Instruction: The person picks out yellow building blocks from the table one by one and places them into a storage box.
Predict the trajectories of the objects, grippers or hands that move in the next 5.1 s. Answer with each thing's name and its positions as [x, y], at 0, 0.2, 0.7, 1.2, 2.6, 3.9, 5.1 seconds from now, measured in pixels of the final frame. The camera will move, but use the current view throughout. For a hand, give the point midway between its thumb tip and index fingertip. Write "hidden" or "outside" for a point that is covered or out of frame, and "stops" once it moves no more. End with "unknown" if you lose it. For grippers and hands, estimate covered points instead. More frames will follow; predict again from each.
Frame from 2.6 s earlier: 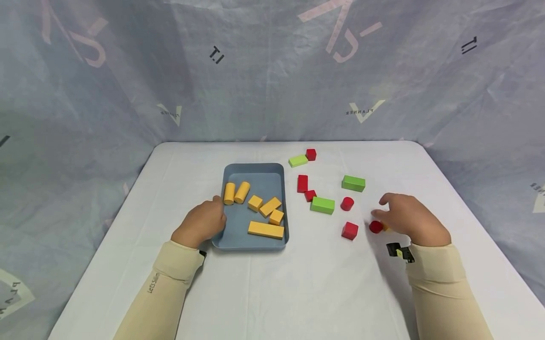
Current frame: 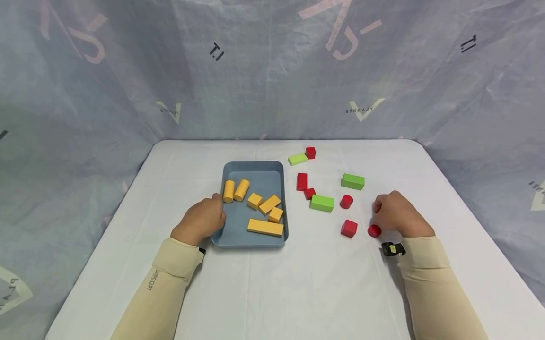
small yellow building block: hidden hidden hidden [352, 183] [275, 196] [270, 202] [270, 203]
right hand: [378, 217] [377, 215] [377, 215] [346, 188] [271, 203] [266, 208] [268, 207]

